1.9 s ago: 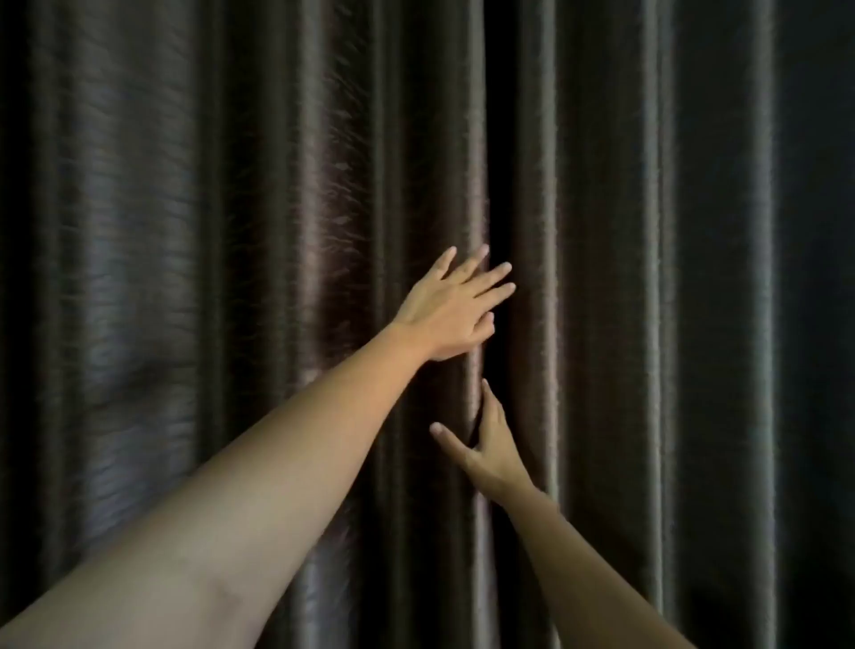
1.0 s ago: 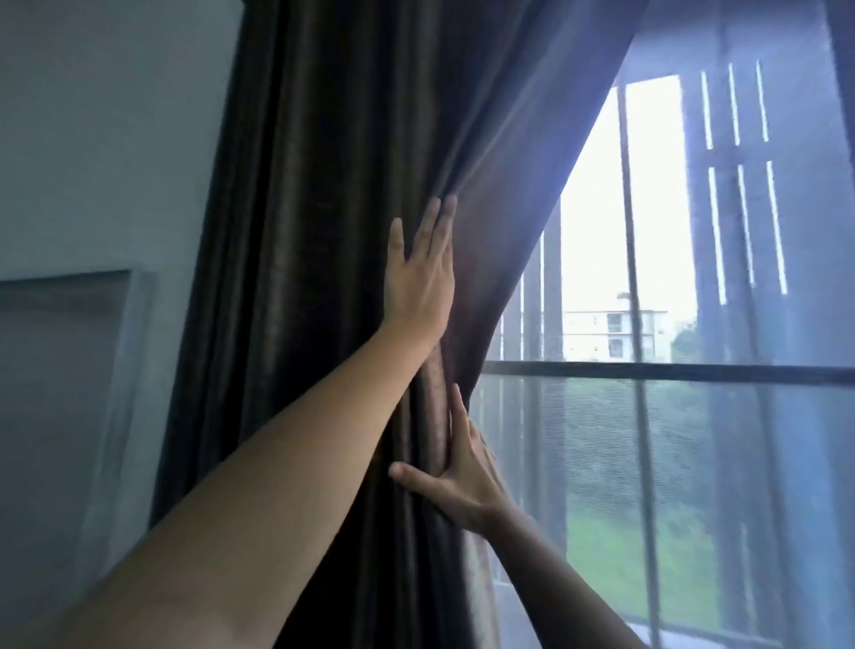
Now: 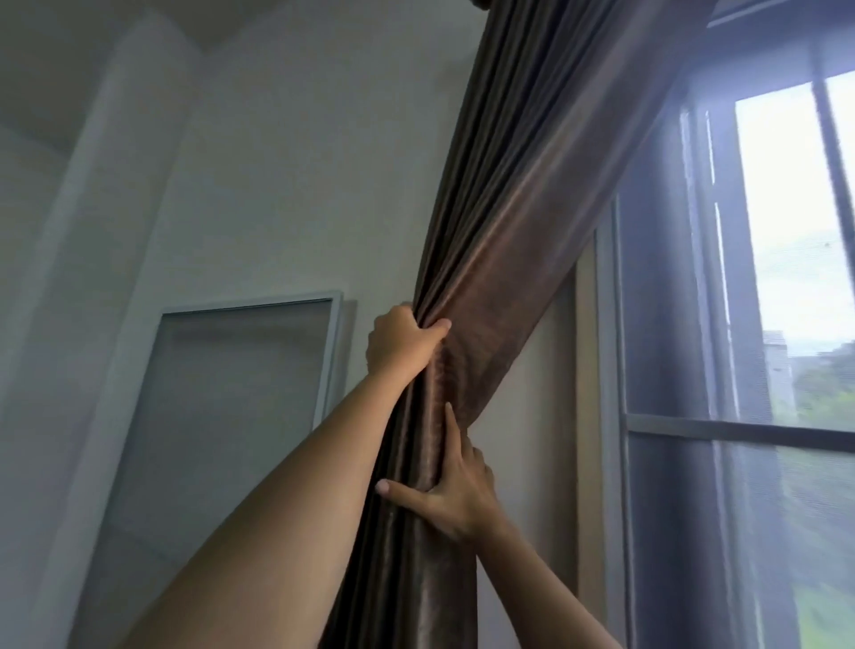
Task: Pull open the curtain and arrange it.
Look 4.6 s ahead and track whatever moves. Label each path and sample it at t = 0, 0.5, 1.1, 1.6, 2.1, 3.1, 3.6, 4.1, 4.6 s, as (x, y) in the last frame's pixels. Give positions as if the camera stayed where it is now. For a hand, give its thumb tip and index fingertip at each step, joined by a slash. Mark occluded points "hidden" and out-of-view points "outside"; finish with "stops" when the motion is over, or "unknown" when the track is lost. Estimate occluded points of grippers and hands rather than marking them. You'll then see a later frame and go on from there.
brown curtain panel: (434, 381) (403, 404) (611, 502) outside hidden hidden hidden hidden hidden
left hand: (452, 320)/(426, 317) (427, 329)/(410, 333) (577, 394)/(497, 300) outside unknown
right hand: (378, 487)/(450, 399) (343, 501)/(420, 406) outside/(672, 497) unknown

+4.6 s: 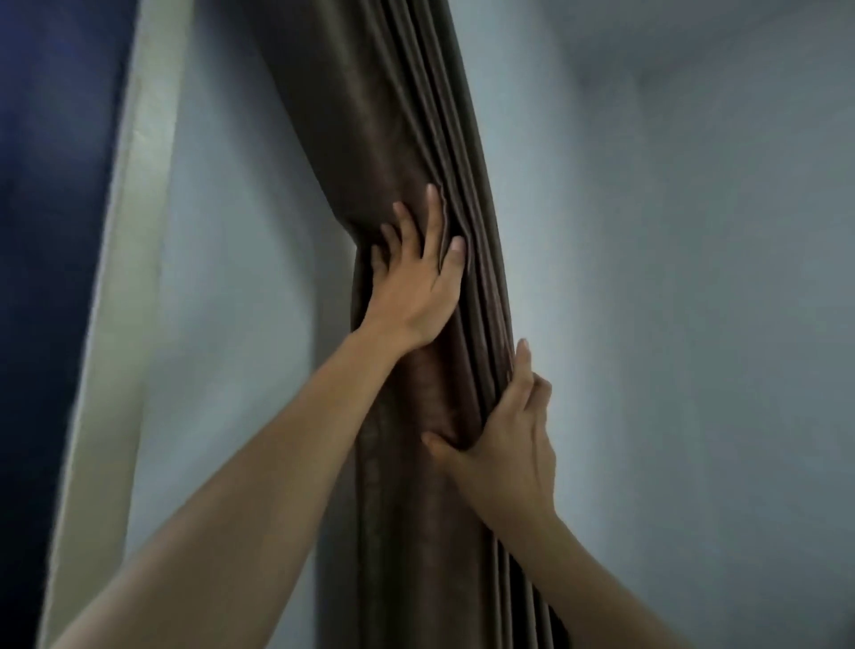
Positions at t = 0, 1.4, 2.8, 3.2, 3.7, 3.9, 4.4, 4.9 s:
right hand: (416, 432)/(515, 332) outside unknown

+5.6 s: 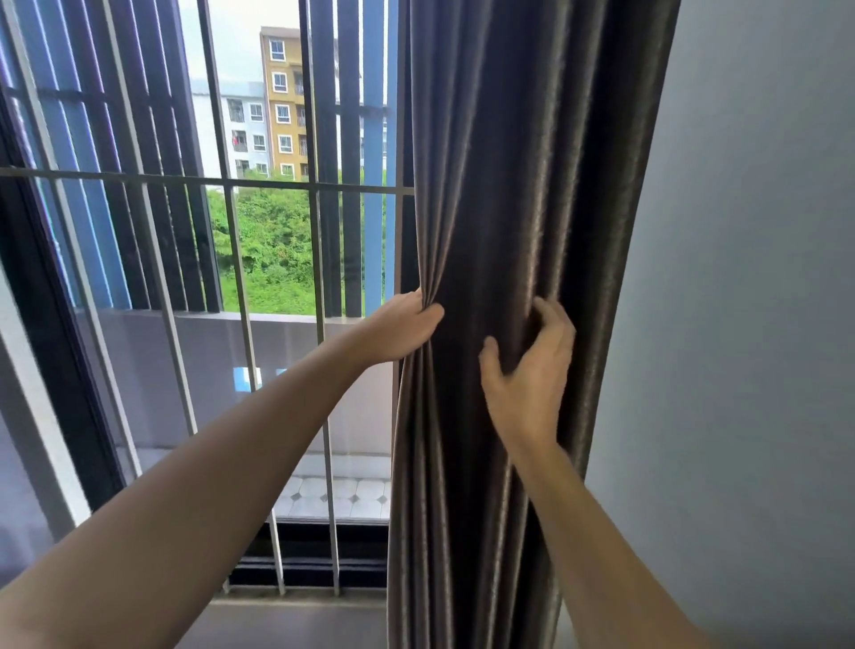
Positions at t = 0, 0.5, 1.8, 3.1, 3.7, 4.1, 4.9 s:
brown curtain panel: (501, 308) (528, 309) (530, 312) (499, 287) (500, 280) (507, 280) (496, 281)
left hand: (433, 309)/(420, 321) (460, 311)/(465, 314) (515, 319)/(480, 295) (536, 334)/(509, 293) (477, 346)/(478, 335) (477, 332)/(486, 322) (468, 306)/(446, 315)
right hand: (486, 343)/(531, 298) (448, 415)/(445, 382) (468, 430)/(457, 413) (467, 439)/(445, 395) (552, 279)/(520, 281) (560, 276)/(522, 283) (538, 293)/(494, 303)

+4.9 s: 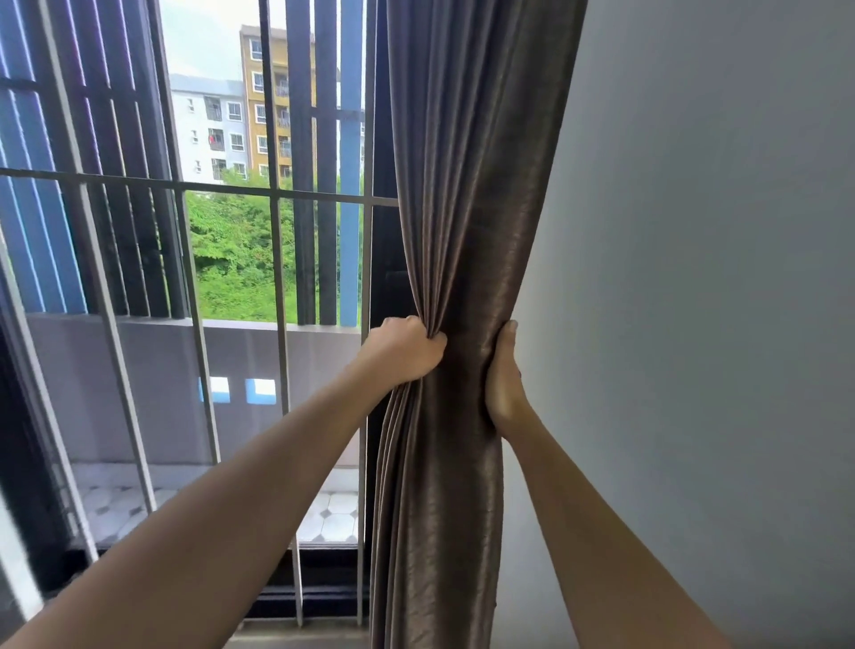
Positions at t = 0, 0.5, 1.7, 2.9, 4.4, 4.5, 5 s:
brown curtain panel: (465, 308) (465, 301) (502, 310) (555, 335) (464, 318) (466, 314) (470, 305)
brown fabric tieback strap: (481, 566) (481, 566) hidden (421, 475) (387, 521) (392, 527) (491, 468)
left hand: (435, 334)/(412, 343) (456, 364)/(458, 339) (545, 353)/(510, 318) (456, 413)/(440, 425) (435, 421)/(427, 427) (450, 421)/(440, 427) (484, 432)/(449, 417)
right hand: (507, 322)/(463, 330) (401, 422)/(449, 365) (435, 451)/(457, 412) (520, 421)/(523, 395) (426, 359)/(466, 332) (425, 341)/(468, 323) (430, 335)/(462, 324)

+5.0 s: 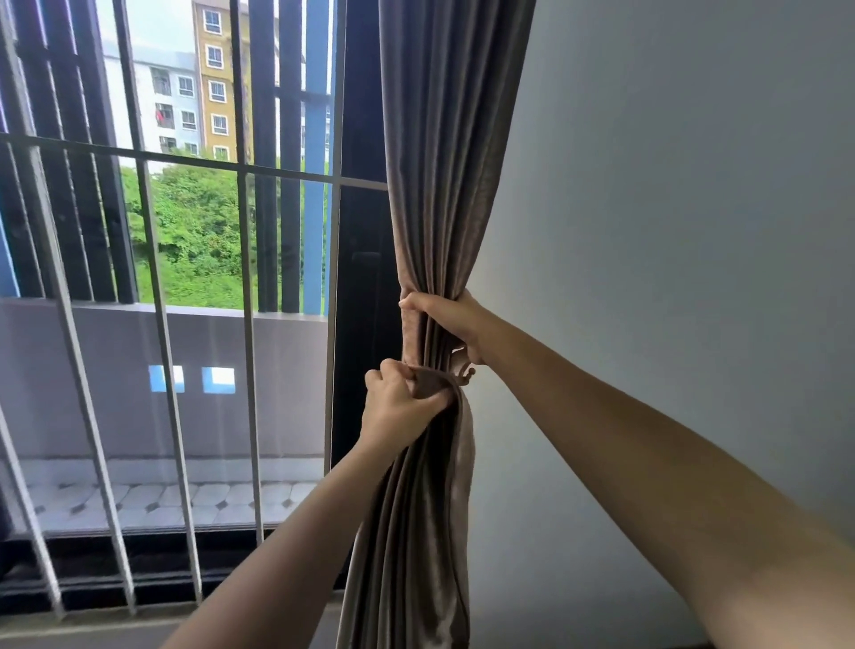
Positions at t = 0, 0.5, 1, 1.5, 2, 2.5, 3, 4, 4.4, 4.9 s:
brown curtain panel: (436, 274) (425, 261) (427, 276) (445, 282) (451, 280) (454, 282) (461, 281) (458, 283) (443, 281) (437, 279)
brown fabric tieback strap: (452, 415) (478, 415) (469, 408) (445, 378) (438, 393) (445, 389) (450, 395) (400, 384) (393, 378) (393, 382)
left hand: (446, 390)/(414, 379) (447, 355)/(414, 361) (445, 361)/(419, 365) (456, 385)/(429, 363) (425, 382)/(436, 360) (439, 371)/(436, 359) (448, 369)/(447, 330) (402, 371)/(385, 382) (383, 372)/(370, 383) (382, 387)/(363, 400)
right hand: (398, 300)/(428, 293) (397, 293)/(412, 289) (464, 386)/(462, 379) (449, 372)/(444, 350) (438, 394)/(453, 332) (428, 393)/(444, 334) (431, 386)/(436, 346) (429, 381)/(440, 342) (431, 391)/(442, 344) (431, 371)/(439, 362)

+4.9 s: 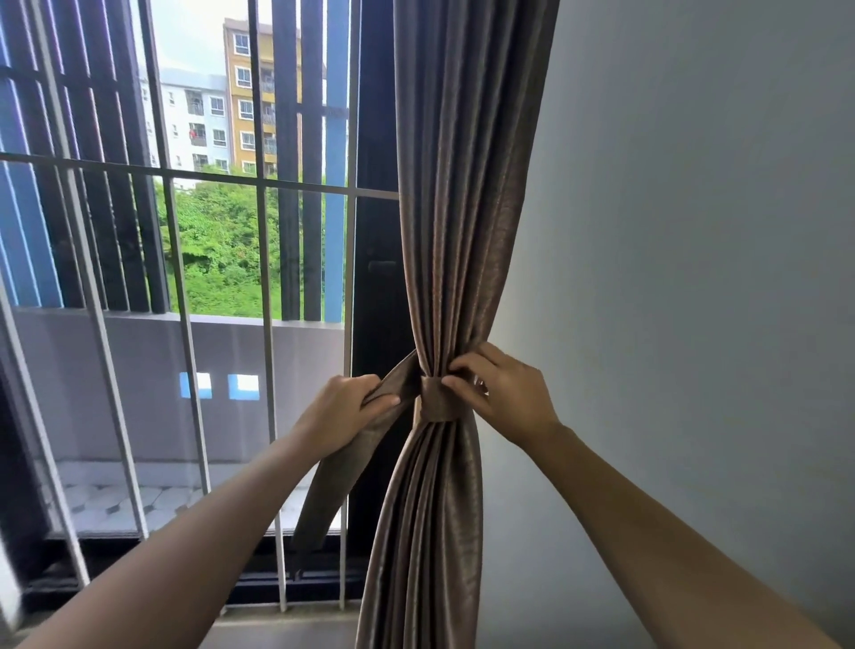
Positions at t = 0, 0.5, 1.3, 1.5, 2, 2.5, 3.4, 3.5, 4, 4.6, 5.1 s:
brown curtain panel: (452, 288) (453, 295) (446, 296) (443, 294) (443, 288) (442, 297) (426, 296) (426, 296) (427, 297) (428, 298) (439, 301)
brown fabric tieback strap: (407, 391) (422, 395) (453, 388) (450, 393) (463, 387) (450, 379) (445, 378) (445, 377) (438, 376) (433, 379) (439, 394)
left hand: (397, 396)/(378, 409) (411, 388)/(382, 407) (450, 390)/(445, 391) (444, 379)/(420, 382) (451, 376)/(433, 365) (458, 378)/(436, 361) (437, 377)/(420, 363) (437, 377)/(420, 362) (439, 378)/(421, 362) (443, 380)/(424, 361) (425, 460)/(419, 461)
right hand: (445, 380)/(455, 371) (443, 374)/(479, 351) (464, 419)/(452, 362) (451, 430)/(452, 356) (483, 371)/(464, 366) (464, 361)/(483, 350) (507, 388)/(514, 375) (495, 386)/(500, 373) (492, 382)/(486, 369) (480, 404)/(474, 411) (453, 424)/(456, 418)

